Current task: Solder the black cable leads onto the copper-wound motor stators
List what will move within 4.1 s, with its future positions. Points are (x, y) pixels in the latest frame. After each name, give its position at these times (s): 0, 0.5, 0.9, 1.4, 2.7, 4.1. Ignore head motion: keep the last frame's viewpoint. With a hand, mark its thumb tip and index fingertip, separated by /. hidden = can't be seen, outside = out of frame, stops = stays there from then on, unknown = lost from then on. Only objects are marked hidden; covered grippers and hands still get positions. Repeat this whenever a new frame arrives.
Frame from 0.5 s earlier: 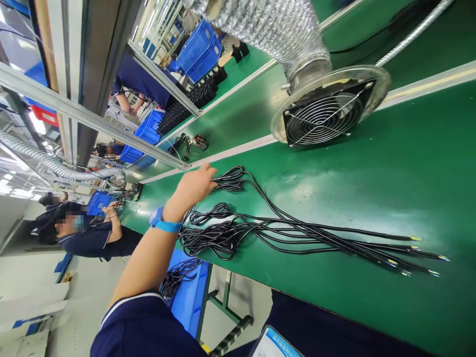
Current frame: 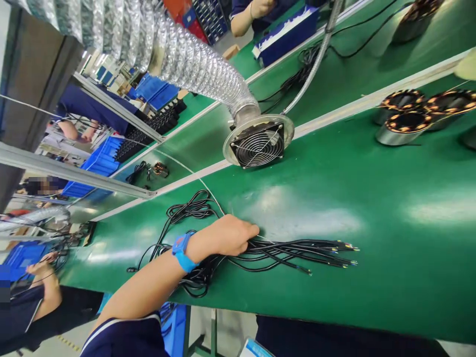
soldering iron: hidden hidden (366, 171) (320, 201) (330, 198) (337, 199)
copper-wound motor stator: (400, 129) (354, 161) (325, 181) (297, 205) (308, 203) (299, 195)
thin silver solder wire: (201, 179) (187, 179) (185, 183) (175, 174) (183, 175) (182, 174)
left hand: (244, 240)/(245, 240) (289, 230)/(286, 229) (275, 197)/(282, 208) (281, 187)/(279, 199) (297, 203)/(290, 205) (291, 203)/(290, 217)

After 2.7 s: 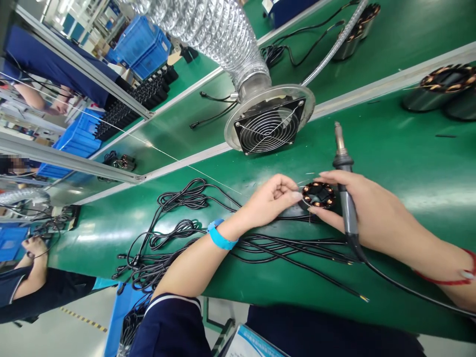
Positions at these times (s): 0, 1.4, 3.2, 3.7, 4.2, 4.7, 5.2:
soldering iron: (346, 193) (368, 199) (360, 203) (356, 204) (349, 186) (342, 190) (337, 197)
thin silver solder wire: (175, 159) (173, 158) (180, 170) (185, 171) (184, 172) (177, 171) (186, 162)
left hand: (309, 197)/(298, 198) (306, 199)/(299, 212) (293, 190)/(287, 193) (293, 188)/(286, 193) (292, 188)/(286, 193) (288, 188)/(286, 190) (296, 197)/(290, 202)
right hand: (311, 203)/(314, 178) (321, 200)/(329, 171) (360, 203)/(368, 209) (364, 206)/(350, 197) (337, 197)/(337, 165) (307, 195)/(310, 165) (299, 195)/(303, 167)

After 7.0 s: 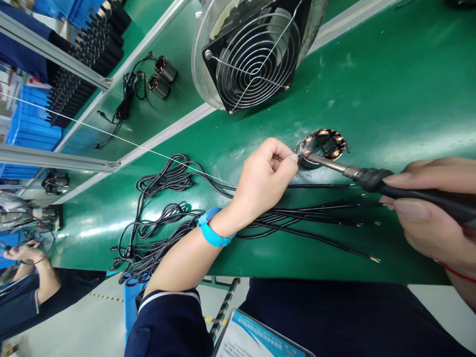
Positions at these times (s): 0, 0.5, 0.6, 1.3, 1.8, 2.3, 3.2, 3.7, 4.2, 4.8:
soldering iron: (394, 184) (404, 147) (391, 147) (353, 159) (343, 159) (353, 157) (409, 198) (402, 199) (383, 171) (363, 141)
thin silver solder wire: (152, 151) (151, 149) (148, 148) (148, 143) (152, 140) (151, 141) (152, 148) (156, 150) (154, 149) (147, 143)
left hand: (296, 158)/(289, 164) (295, 157)/(288, 163) (296, 157)/(288, 163) (298, 155)/(294, 163) (290, 166)/(291, 173) (287, 166)/(290, 172) (296, 168)/(294, 174) (295, 167)/(294, 173) (296, 167)/(294, 171) (300, 168)/(290, 160)
right hand: (391, 199)/(370, 181) (362, 158)/(338, 116) (345, 159)/(331, 116) (316, 160)/(308, 126) (309, 160)/(297, 128) (323, 159)/(304, 131) (395, 208)/(392, 206) (391, 210)/(383, 211) unknown

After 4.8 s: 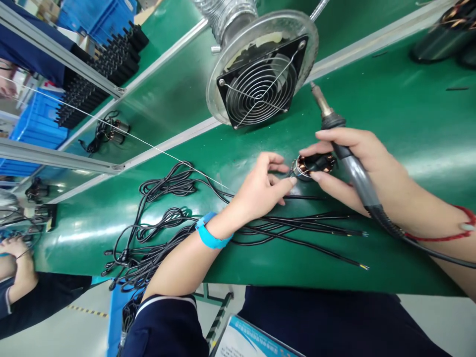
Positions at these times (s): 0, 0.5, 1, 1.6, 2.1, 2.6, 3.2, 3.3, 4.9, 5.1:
soldering iron: (348, 161) (339, 168) (340, 167) (376, 151) (355, 165) outside outside (459, 156) (436, 43) (370, 158)
copper-wound motor stator: (312, 166) (315, 173) (316, 173) (261, 154) (223, 138) stops
copper-wound motor stator: hidden hidden hidden hidden hidden hidden (462, 112) (386, 146) (305, 174) (308, 173)
thin silver solder wire: (160, 150) (155, 166) (156, 163) (131, 152) (125, 147) (167, 155) (157, 150) (155, 151) (151, 149) (151, 139)
left hand: (296, 180)/(287, 172) (297, 172)/(282, 177) (304, 172)/(293, 182) (234, 136)/(243, 138) (286, 166)/(281, 166) (283, 185)/(282, 192) (287, 182)/(286, 187) (283, 179)/(285, 181) (287, 169)/(284, 169) (311, 188)/(307, 182)
right hand: (312, 173)/(309, 137) (311, 179)/(299, 151) (308, 175)/(302, 148) (329, 153)/(331, 121) (317, 177)/(314, 146) (467, 131)/(457, 100) (471, 121)/(451, 121) (431, 149)/(408, 151) (360, 84)/(369, 44) (325, 178)/(329, 150)

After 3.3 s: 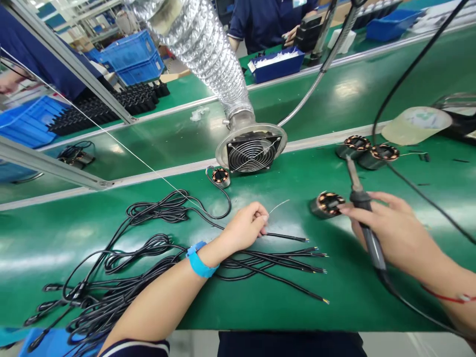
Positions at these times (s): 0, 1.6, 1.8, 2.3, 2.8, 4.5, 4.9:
soldering iron: (364, 218) (342, 157) (317, 211) (310, 211) (308, 213) (307, 213) (296, 213)
copper-wound motor stator: (327, 205) (281, 217) (283, 216) (285, 216) (285, 215) (285, 206) (277, 214)
thin silver solder wire: (164, 178) (161, 176) (168, 169) (158, 177) (164, 172) (177, 174) (156, 185)
left hand: (265, 218)/(266, 220) (269, 211)/(266, 211) (285, 227)/(283, 223) (268, 215)/(265, 216) (270, 214)/(267, 215) (278, 215)/(279, 219) (255, 198)/(256, 200)
right hand: (351, 211)/(340, 211) (311, 165)/(313, 146) (294, 221)/(296, 202) (282, 220)/(294, 197) (281, 219)/(291, 197) (285, 220)/(288, 193) (283, 223)/(275, 198)

